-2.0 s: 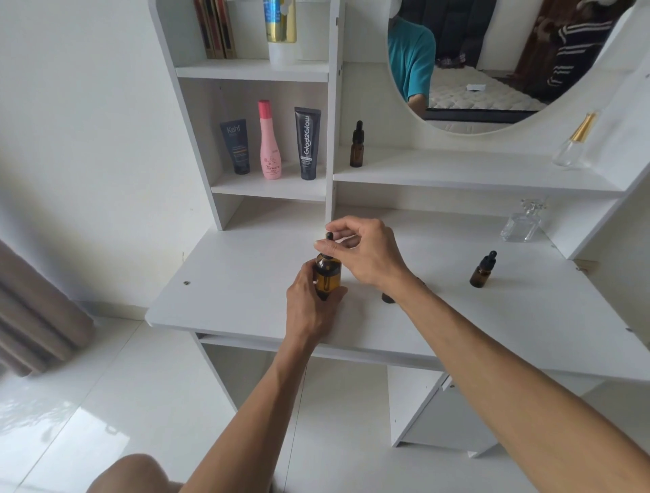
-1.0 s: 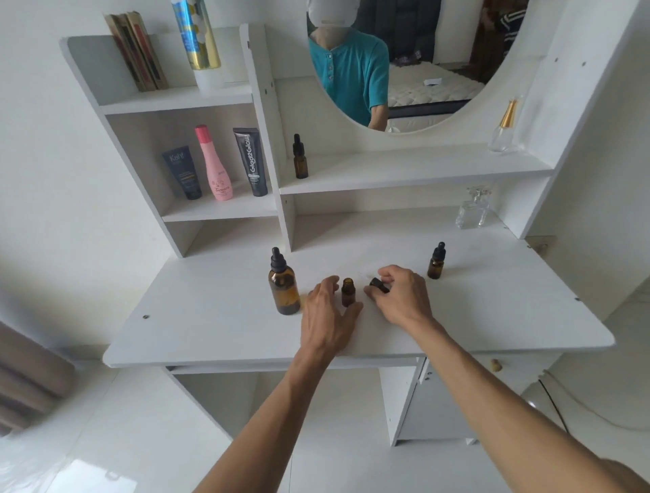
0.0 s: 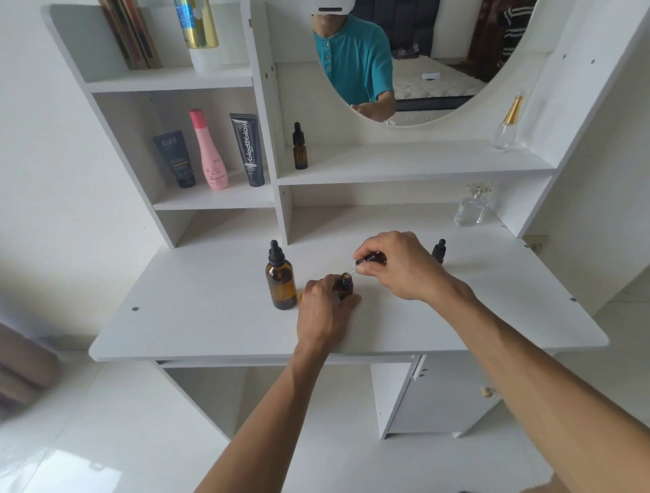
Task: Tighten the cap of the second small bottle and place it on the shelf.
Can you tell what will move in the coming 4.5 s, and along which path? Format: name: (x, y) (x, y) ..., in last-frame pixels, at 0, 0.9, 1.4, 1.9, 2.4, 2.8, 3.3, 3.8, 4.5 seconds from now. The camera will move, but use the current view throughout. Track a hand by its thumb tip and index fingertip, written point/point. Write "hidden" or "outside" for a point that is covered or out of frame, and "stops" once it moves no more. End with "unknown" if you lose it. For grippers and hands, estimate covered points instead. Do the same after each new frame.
small amber glass bottle: (345, 287) (343, 289) (343, 290) (344, 290) (343, 290) (343, 290) (342, 196) (327, 157) (325, 157)
small black dropper cap: (374, 258) (348, 271) (346, 272) (347, 272) (347, 271) (347, 273) (351, 171) (328, 133) (325, 132)
left hand: (356, 293)/(345, 282) (356, 290)/(344, 289) (356, 290)/(346, 287) (356, 290)/(344, 291) (355, 290)/(343, 291) (356, 290)/(343, 292) (359, 284)/(341, 266) stops
right hand: (359, 266)/(356, 258) (343, 279)/(337, 263) (345, 278)/(338, 263) (343, 280)/(337, 259) (341, 278)/(341, 261) (342, 282)/(342, 269) (343, 178)/(347, 167) (322, 138)/(328, 123) (320, 135)/(327, 125)

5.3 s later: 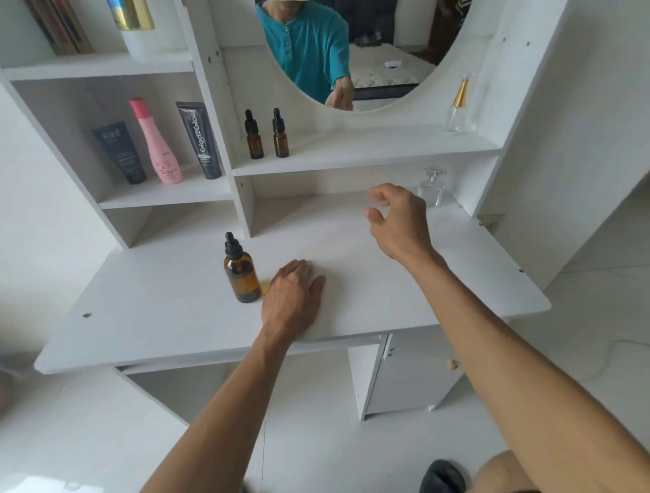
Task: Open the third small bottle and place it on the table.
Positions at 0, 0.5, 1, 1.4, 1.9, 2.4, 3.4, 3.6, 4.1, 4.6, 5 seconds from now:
small amber glass bottle: (393, 249) (396, 249) (363, 257) (312, 281) (302, 280) (302, 279) (303, 280) (307, 277) stops
small black dropper cap: hidden (402, 231) (368, 238) (313, 261) (308, 263) (307, 263) (304, 259) (306, 239) (338, 245) (340, 260) (340, 260)
left hand: (320, 275)/(311, 267) (320, 276)/(311, 268) (325, 278)/(309, 262) (320, 286)/(311, 275) (313, 283)/(305, 283) (318, 279)/(310, 283) (317, 281)/(309, 283) (317, 282)/(306, 279) stops
right hand: (371, 212)/(371, 196) (396, 239)/(399, 230) (362, 245)/(364, 236) (308, 268)/(309, 258) (299, 269)/(305, 259) (308, 266)/(302, 256) (306, 264)/(299, 257) (306, 245)/(294, 242) (331, 251)/(331, 243) (330, 265)/(336, 253) (330, 266)/(338, 249)

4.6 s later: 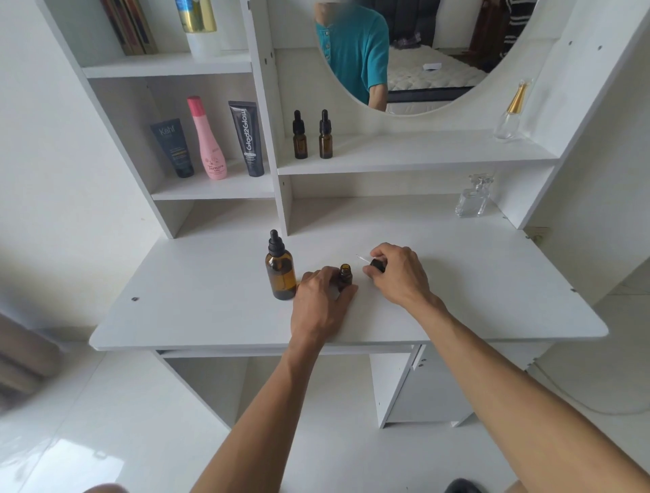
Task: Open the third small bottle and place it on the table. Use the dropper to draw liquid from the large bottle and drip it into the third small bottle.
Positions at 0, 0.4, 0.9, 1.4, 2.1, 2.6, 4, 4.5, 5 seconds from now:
large black-capped glass dropper: (275, 243) (275, 243) (275, 243) (275, 243) (277, 240) (270, 203) (277, 244) (277, 212) (298, 181)
left hand: (353, 282)/(344, 276) (352, 283)/(345, 276) (352, 293)/(333, 275) (290, 274)/(252, 263) (295, 272)/(274, 254) stops
right hand: (366, 268)/(373, 257) (366, 270)/(374, 253) (376, 267)/(383, 235) (270, 236)/(283, 216) (268, 246)/(273, 237) (262, 192)/(263, 195) (266, 225)/(273, 235) (268, 196)/(274, 201) (293, 157)/(296, 163)

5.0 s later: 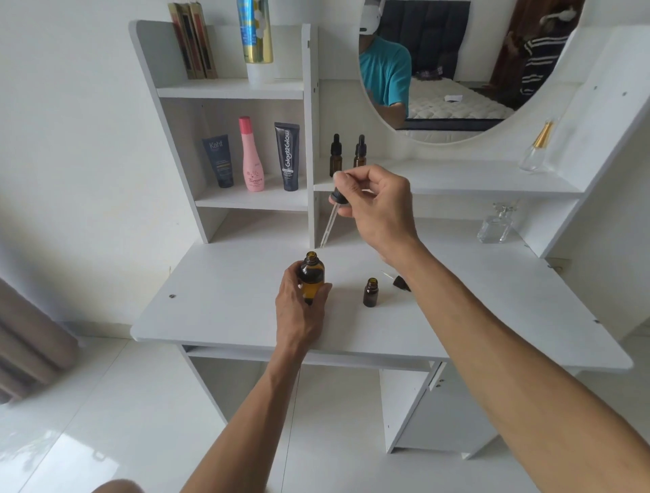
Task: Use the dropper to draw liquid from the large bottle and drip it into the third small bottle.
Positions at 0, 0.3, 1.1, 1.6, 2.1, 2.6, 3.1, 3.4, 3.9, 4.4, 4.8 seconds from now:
large black-capped glass dropper: (339, 197) (382, 211) (387, 237) (383, 241) (382, 244) (382, 242) (356, 203) (322, 202) (317, 214) (312, 240) (312, 252)
right hand: (339, 175)/(340, 181) (382, 189)/(380, 194) (385, 218)/(384, 225) (379, 223)/(380, 229) (376, 225)/(379, 236) (375, 223)/(379, 234) (355, 184)/(355, 186) (317, 183)/(321, 186) (308, 194)/(313, 202) (302, 223)/(309, 233) (302, 235)/(309, 244)

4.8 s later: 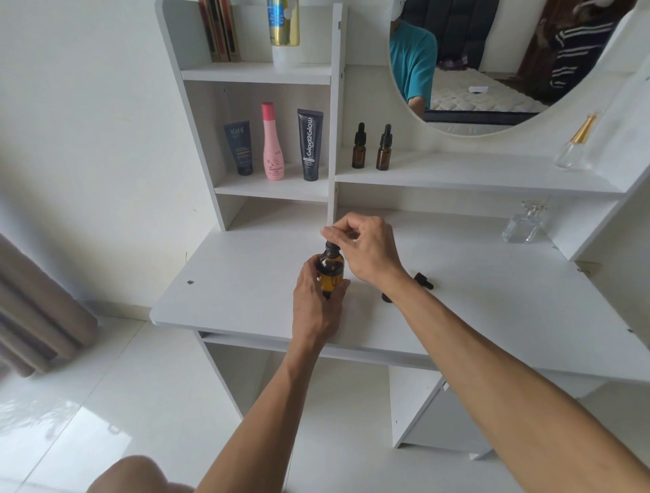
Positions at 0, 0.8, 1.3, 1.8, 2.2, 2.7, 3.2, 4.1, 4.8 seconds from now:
large black-capped glass dropper: (333, 245) (342, 212) (380, 188) (425, 221) (420, 232) (413, 235) (412, 234) (408, 234) (402, 209)
right hand: (323, 227)/(330, 236) (335, 194)/(341, 200) (378, 166)/(382, 172) (422, 198)/(428, 207) (415, 211)/(421, 220) (408, 214)/(411, 222) (405, 213)/(411, 222) (400, 211)/(407, 225) (398, 188)/(400, 195)

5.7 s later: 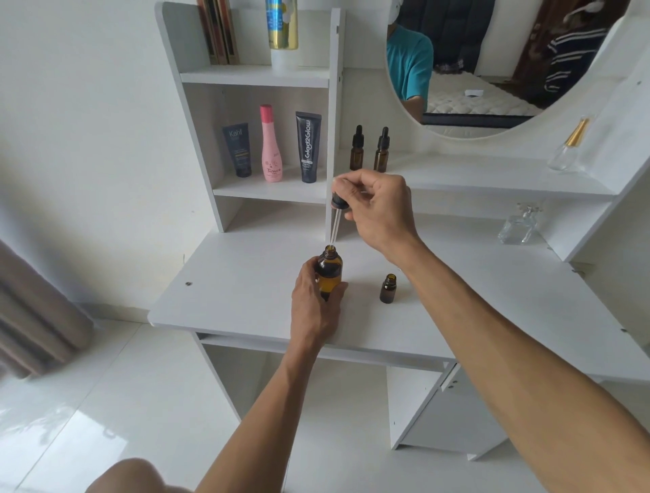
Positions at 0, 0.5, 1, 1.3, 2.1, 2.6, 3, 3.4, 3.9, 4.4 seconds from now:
large black-capped glass dropper: (340, 201) (334, 214) (331, 238) (331, 247) (332, 239) (338, 222) (357, 198) (419, 200) (425, 229) (418, 234)
right hand: (336, 180)/(335, 184) (328, 193)/(332, 202) (325, 220)/(328, 230) (323, 227)/(328, 237) (326, 223)/(330, 228) (333, 204)/(337, 209) (355, 178)/(358, 183) (424, 177)/(424, 188) (426, 207)/(428, 219) (414, 213)/(419, 224)

